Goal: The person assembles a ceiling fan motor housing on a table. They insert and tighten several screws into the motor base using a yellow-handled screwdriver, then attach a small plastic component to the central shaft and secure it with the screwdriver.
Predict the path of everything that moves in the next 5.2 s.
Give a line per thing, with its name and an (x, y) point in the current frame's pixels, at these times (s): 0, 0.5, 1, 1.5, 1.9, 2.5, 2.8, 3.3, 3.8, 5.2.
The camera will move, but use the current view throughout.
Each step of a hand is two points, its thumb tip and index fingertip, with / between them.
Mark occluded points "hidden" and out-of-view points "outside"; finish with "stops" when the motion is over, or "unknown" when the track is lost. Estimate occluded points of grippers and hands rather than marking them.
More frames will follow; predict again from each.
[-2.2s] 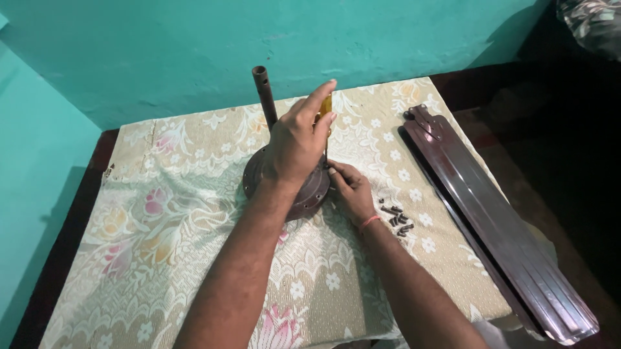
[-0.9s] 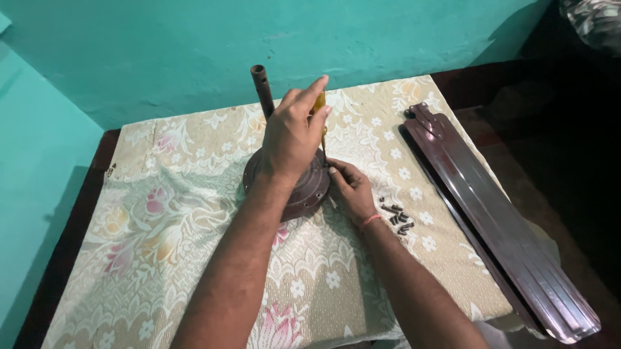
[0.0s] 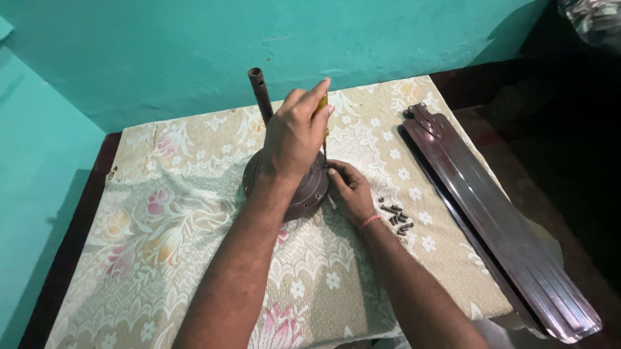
left hand: (332, 108)/(327, 79) (336, 108)/(332, 80) (333, 104)/(326, 82) (330, 102)/(322, 83) (329, 99)/(326, 83) (329, 101)/(324, 85) (327, 102)/(320, 84) (325, 103)/(316, 82) (327, 100)/(323, 82) (324, 98)/(319, 76)

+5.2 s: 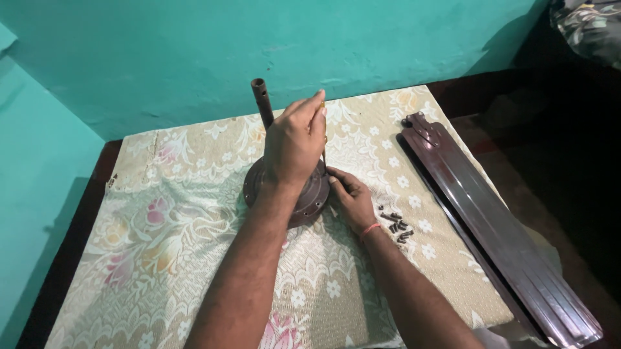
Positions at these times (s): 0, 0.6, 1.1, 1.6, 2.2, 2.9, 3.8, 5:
yellow-handled screwdriver: (324, 137) (324, 134) (329, 131) (327, 140) (251, 218) (234, 236) (237, 222) (237, 222)
dark metal bolt: hidden hidden hidden hidden hidden (388, 221) (404, 217) (331, 178)
left hand: (325, 108)/(320, 88) (332, 111)/(322, 88) (334, 118)/(326, 90) (328, 127)/(323, 99) (251, 189)/(251, 164) (230, 201)/(215, 182) (375, 218)/(373, 209) (264, 182)/(264, 173)
right hand: (332, 180)/(327, 169) (333, 180)/(328, 169) (335, 178)/(330, 167) (332, 177)/(328, 167) (386, 231)/(385, 224) (395, 242)/(396, 224) (410, 219)/(412, 213) (335, 185)/(333, 177)

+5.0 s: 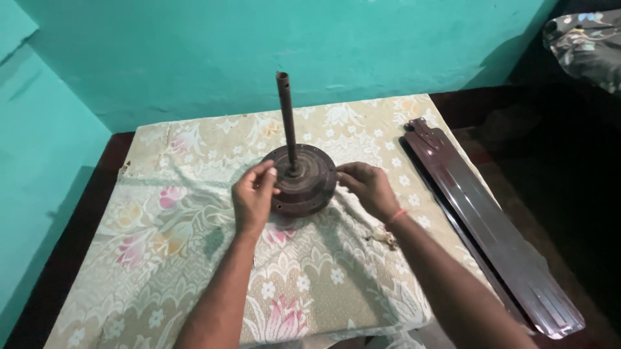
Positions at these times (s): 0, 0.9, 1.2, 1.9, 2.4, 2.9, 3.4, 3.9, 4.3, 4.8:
dark metal bolt: (336, 171) (304, 157) hidden hidden hidden (299, 156) stops
left hand: (272, 172)/(272, 164) (276, 153)/(273, 143) (276, 153)/(275, 143) (280, 154)/(280, 144) (281, 159)/(280, 150) (281, 160)/(280, 150) (284, 160)/(285, 153) (285, 158)/(285, 152) (283, 160)/(282, 154) (282, 159)/(280, 152)
right hand: (339, 177)/(337, 170) (311, 156)/(310, 151) (300, 159)/(293, 150) (287, 156)/(293, 147) (295, 156)/(295, 146) (305, 155)/(305, 145) stops

